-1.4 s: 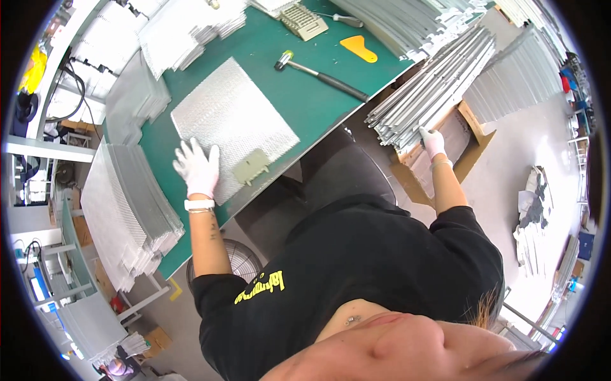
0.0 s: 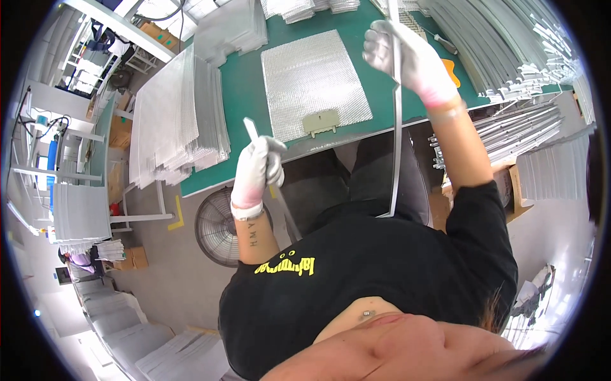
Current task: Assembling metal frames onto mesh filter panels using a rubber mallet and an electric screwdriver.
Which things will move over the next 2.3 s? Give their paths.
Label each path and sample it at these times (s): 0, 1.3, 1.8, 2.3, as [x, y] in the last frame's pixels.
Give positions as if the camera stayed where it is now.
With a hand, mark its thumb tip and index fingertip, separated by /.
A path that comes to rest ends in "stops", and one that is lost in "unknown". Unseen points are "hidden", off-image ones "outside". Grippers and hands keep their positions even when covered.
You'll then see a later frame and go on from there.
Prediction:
bent metal frame strip: [397, 124] [377, 116] [389, 122] [391, 120]
mesh filter panel with beige latch: [315, 84] [315, 84] [315, 84] [303, 77]
left hand: [257, 136]/[280, 148] [358, 91]/[368, 90] [339, 129]/[343, 118] [269, 135]/[258, 114]
right hand: [392, 24]/[377, 31] [377, 131]/[377, 109] [361, 89]/[358, 85] [373, 94]/[368, 89]

